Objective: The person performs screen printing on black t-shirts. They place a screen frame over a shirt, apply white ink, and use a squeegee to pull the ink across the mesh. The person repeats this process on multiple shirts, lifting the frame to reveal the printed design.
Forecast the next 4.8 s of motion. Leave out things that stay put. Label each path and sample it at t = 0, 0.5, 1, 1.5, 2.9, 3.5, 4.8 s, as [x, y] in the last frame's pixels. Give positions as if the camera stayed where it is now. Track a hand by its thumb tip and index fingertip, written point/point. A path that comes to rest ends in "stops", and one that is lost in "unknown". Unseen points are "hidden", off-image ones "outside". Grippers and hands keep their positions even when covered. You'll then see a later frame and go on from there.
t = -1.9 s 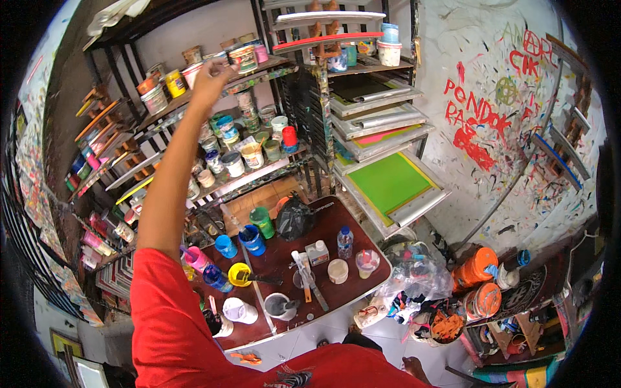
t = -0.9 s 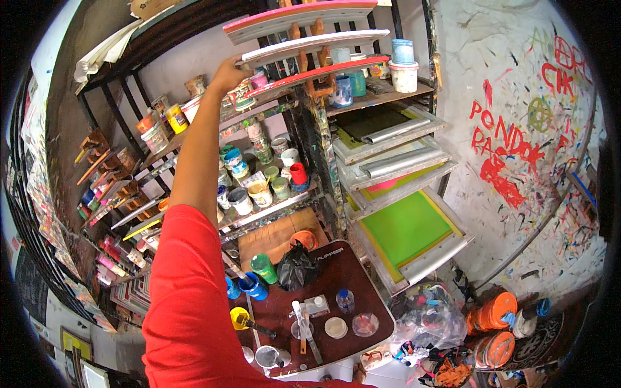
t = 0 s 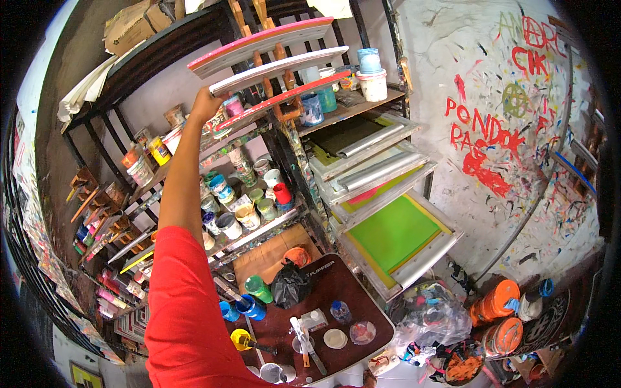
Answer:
white ink-coated metal squeegee: [278, 67] [275, 71] [272, 65] [149, 272] hidden hidden hidden
left hand: [230, 93]/[227, 86] [221, 89]/[219, 82] [209, 97]/[207, 85] [154, 320]/[148, 303] unknown
right hand: outside outside [446, 361]/[447, 363] [286, 274]/[278, 229] outside unknown

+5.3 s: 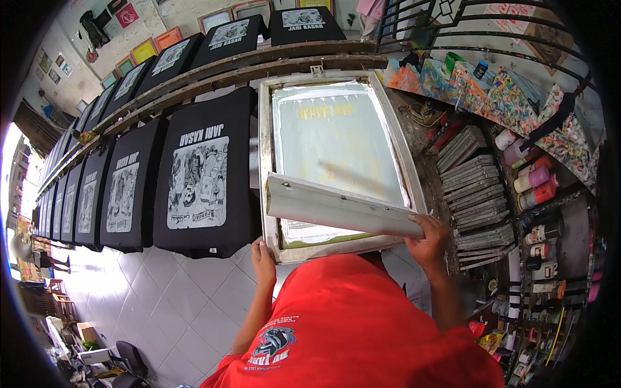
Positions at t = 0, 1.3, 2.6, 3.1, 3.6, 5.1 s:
white ink-coated metal squeegee: [342, 210] [325, 81] [325, 87] hidden hidden [345, 214]
left hand: [261, 241]/[266, 239] [284, 88]/[285, 79] [284, 94]/[285, 87] [284, 91]/[283, 83] [285, 90]/[284, 83] [289, 228]/[294, 217]
right hand: [408, 232]/[413, 216] [363, 86]/[364, 78] [365, 88]/[364, 81] [365, 85]/[365, 80] [366, 86]/[364, 79] [404, 208]/[394, 196]

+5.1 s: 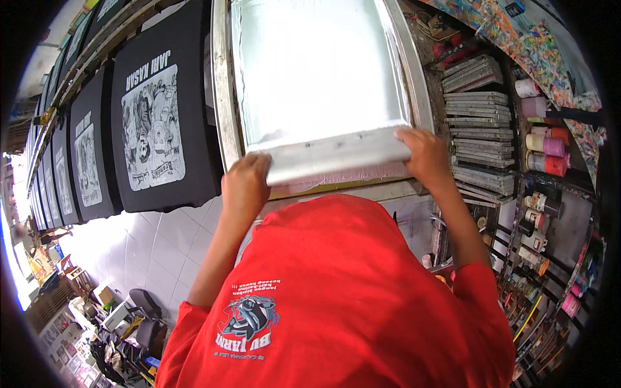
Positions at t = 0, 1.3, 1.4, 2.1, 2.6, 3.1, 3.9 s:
white ink-coated metal squeegee: [332, 155] [333, 164] [332, 158] [309, 10] [328, 81] [335, 193] [336, 199]
left hand: [260, 175]/[266, 161] [270, 176]/[270, 166] [269, 168]/[269, 160] [251, 28]/[250, 17] [244, 108]/[248, 92] [271, 210]/[274, 197] [273, 212]/[274, 203]
right hand: [410, 152]/[400, 134] [408, 159]/[400, 146] [407, 152]/[399, 140] [371, 13]/[365, 1] [410, 86]/[407, 72] [405, 188]/[398, 175] [405, 194]/[401, 185]

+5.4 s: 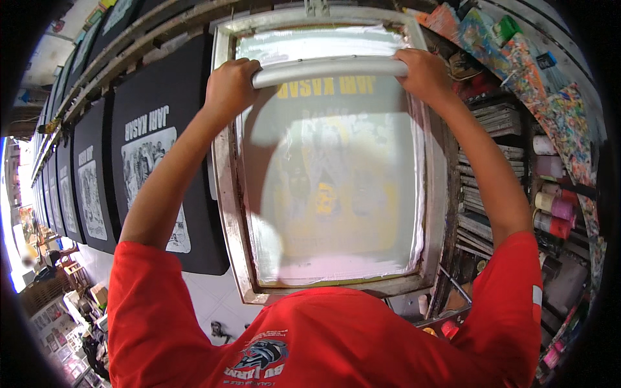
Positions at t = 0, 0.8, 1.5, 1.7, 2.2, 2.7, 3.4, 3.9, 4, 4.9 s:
white ink-coated metal squeegee: [329, 70] [336, 282] [335, 286] [335, 269] [337, 286] [338, 209] [320, 40] [332, 49] [336, 98] [341, 275]
left hand: [256, 86]/[253, 71] [269, 297]/[273, 286] [272, 297]/[275, 289] [275, 281]/[276, 274] [273, 299]/[277, 291] [264, 224]/[267, 207] [247, 53]/[248, 36] [237, 78]/[236, 59] [233, 126]/[233, 105] [291, 295]/[288, 285]
right hand: [399, 75]/[396, 57] [412, 283]/[408, 272] [406, 287]/[402, 277] [403, 272]/[399, 263] [405, 287]/[400, 277] [419, 207]/[410, 192] [394, 47]/[394, 33] [421, 70]/[424, 54] [434, 112]/[437, 96] [391, 283]/[402, 271]

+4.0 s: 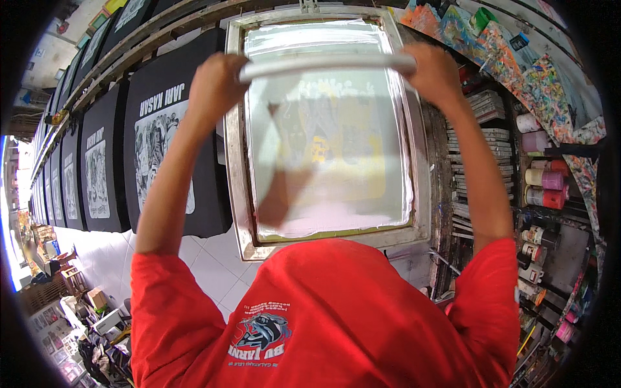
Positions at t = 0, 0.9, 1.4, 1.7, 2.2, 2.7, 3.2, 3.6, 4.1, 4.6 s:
white ink-coated metal squeegee: [326, 64] [338, 232] [339, 232] [338, 234] [339, 224] [334, 232] [335, 208] [337, 233] [332, 142] [323, 68]
left hand: [247, 82]/[249, 67] [290, 255]/[288, 239] [252, 233]/[227, 216] [286, 261]/[291, 242] [270, 241]/[277, 228] [275, 251]/[280, 237] [273, 228]/[277, 213] [277, 246]/[279, 232] [264, 152]/[274, 136] [264, 80]/[270, 64]
right hand: [403, 70]/[404, 58] [388, 242]/[397, 224] [424, 213]/[437, 197] [392, 246]/[394, 226] [406, 228]/[402, 218] [402, 234]/[395, 224] [404, 217]/[396, 203] [400, 228]/[394, 219] [404, 142]/[391, 124] [383, 71]/[376, 56]

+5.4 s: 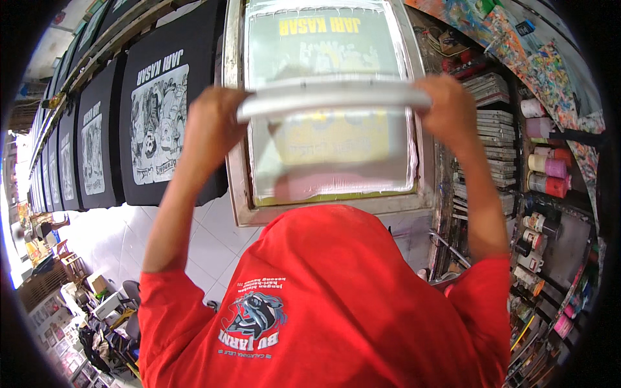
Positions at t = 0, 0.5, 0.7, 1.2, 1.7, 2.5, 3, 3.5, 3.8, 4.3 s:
white ink-coated metal squeegee: [333, 97] [335, 201] [335, 202] [337, 195] [337, 203] [175, 224] [170, 218] [172, 210] stops
screen printing frame with yellow design: [328, 97] [328, 97] [328, 97] [330, 91] [328, 100] [154, 128] [155, 129] [159, 123] stops
left hand: [244, 116]/[249, 96] [280, 218]/[280, 202] [286, 225]/[281, 205] [234, 179]/[239, 183] [220, 184]/[230, 193] [110, 222]/[121, 222] [113, 207]/[123, 207] [116, 197]/[125, 196] [116, 196]/[124, 194] [119, 198]/[127, 199]
right hand: [417, 104]/[415, 88] [393, 207]/[395, 190] [383, 214]/[394, 193] [429, 166]/[429, 167] [441, 168]/[436, 169] [237, 187]/[248, 186] [222, 193]/[231, 197] [231, 192]/[239, 197] [236, 191]/[245, 193] [243, 191]/[251, 194]

